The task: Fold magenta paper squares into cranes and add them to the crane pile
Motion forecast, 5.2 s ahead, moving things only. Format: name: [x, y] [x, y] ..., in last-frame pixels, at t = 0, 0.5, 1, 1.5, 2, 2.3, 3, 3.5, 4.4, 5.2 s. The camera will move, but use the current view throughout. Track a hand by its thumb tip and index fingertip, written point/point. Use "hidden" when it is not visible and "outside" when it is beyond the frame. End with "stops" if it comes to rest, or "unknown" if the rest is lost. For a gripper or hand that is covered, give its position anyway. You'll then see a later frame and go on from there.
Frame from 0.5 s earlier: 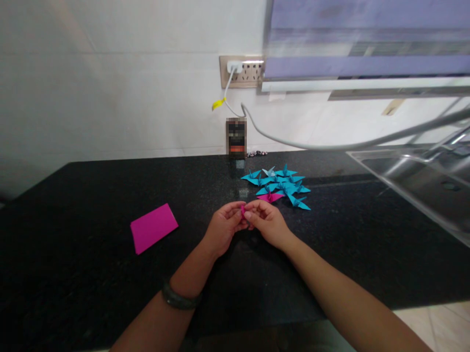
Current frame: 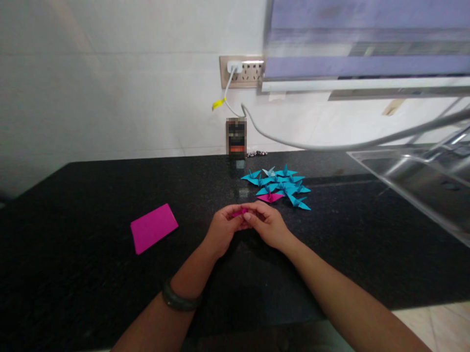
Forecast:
magenta paper crane: [242, 212] [245, 209] [245, 210] [248, 214] [248, 215] [247, 217] [246, 215] [246, 217] [245, 214] [244, 224]
left hand: [248, 216]/[248, 209] [247, 214]/[251, 210] [246, 213]/[250, 217] [246, 214]/[251, 217] [246, 214]/[251, 218] [246, 213]/[250, 219] [243, 209]/[248, 214] [248, 215]/[245, 206] [249, 217]/[246, 214] [250, 216]/[250, 221]
right hand: [246, 215]/[240, 209] [248, 215]/[242, 203] [249, 212]/[250, 210] [250, 216]/[254, 215] [249, 220]/[250, 220] [254, 219]/[246, 221] [253, 224]/[245, 222] [249, 214]/[247, 213] [250, 214]/[249, 211] [251, 218]/[250, 216]

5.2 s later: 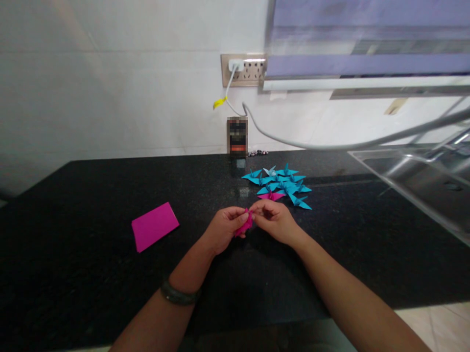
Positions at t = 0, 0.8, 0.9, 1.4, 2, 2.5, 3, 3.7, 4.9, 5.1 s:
magenta paper crane: [245, 223] [244, 222] [244, 221] [246, 217] [252, 212] stops
left hand: [251, 215]/[251, 219] [251, 215]/[250, 218] [250, 214]/[248, 217] [251, 218]/[245, 205] [251, 212]/[246, 219] stops
right hand: [252, 217]/[251, 215] [255, 220]/[252, 225] [253, 221]/[250, 225] [254, 203]/[257, 214] [255, 201]/[258, 207] [257, 200]/[261, 208] [258, 200]/[261, 206] stops

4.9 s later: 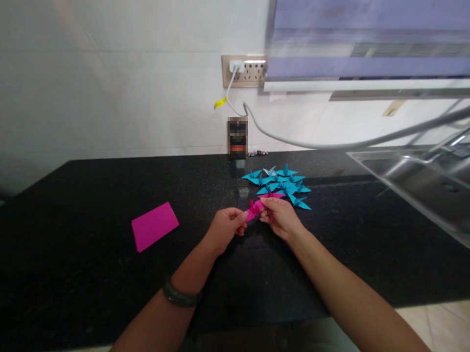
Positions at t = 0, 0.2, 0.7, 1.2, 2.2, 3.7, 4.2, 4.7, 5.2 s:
magenta paper crane: [254, 210] [255, 210] [253, 210] [247, 206] [249, 184] stops
magenta paper square: [155, 226] [155, 226] [155, 226] [155, 226] [155, 226] [158, 222] [232, 203] [239, 190] [227, 200]
left hand: [249, 213]/[246, 221] [249, 214]/[246, 220] [248, 212]/[245, 218] [234, 205]/[233, 202] [221, 197]/[222, 198] [160, 232]/[163, 220] [228, 214]/[232, 211] [217, 185]/[218, 189] [221, 197]/[226, 190]
right hand: [260, 200]/[261, 205] [261, 201]/[260, 204] [260, 201]/[261, 204] [259, 206]/[262, 211] [260, 175]/[262, 175] [236, 209]/[238, 215] [242, 191]/[237, 198] [255, 190]/[252, 187] [238, 210]/[237, 209]

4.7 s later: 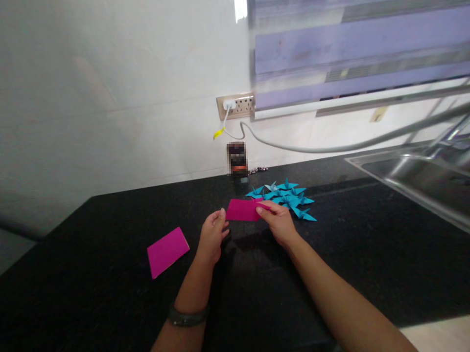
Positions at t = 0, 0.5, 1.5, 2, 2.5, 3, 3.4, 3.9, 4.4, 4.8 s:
magenta paper square: [243, 210] [233, 220] [239, 224] [238, 224] [239, 224] [241, 232] [244, 239] [241, 229] [240, 226] [238, 231]
left hand: [223, 209]/[224, 211] [227, 219]/[232, 212] [234, 220]/[232, 216] [234, 220]/[232, 217] [234, 221]/[230, 213] [237, 224]/[237, 222] [242, 234]/[244, 239] [239, 225]/[239, 228] [238, 225]/[238, 230] [239, 227]/[235, 214]
right hand: [257, 210]/[254, 207] [244, 230]/[243, 229] [248, 214]/[249, 220] unknown

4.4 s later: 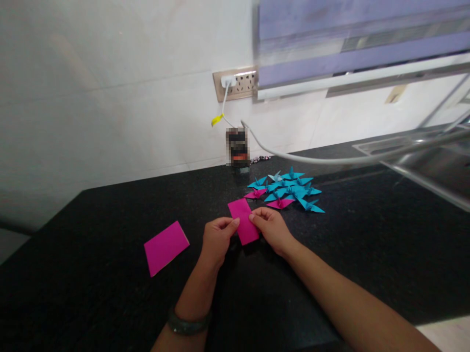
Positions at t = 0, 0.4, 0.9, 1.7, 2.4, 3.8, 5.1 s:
magenta paper square: [243, 221] [241, 226] [243, 228] [225, 216] [234, 225] [240, 221] [241, 223]
left hand: [241, 221]/[241, 225] [242, 222]/[237, 208] [237, 223]/[240, 227] [216, 212]/[219, 215] [233, 213]/[236, 213] [247, 220]/[247, 215] [246, 222]/[247, 220]
right hand: [249, 215]/[251, 220] [252, 220]/[249, 225] [251, 222]/[249, 227] [260, 213]/[257, 216] [243, 222]/[242, 229] [247, 219]/[252, 224] [249, 214]/[249, 219]

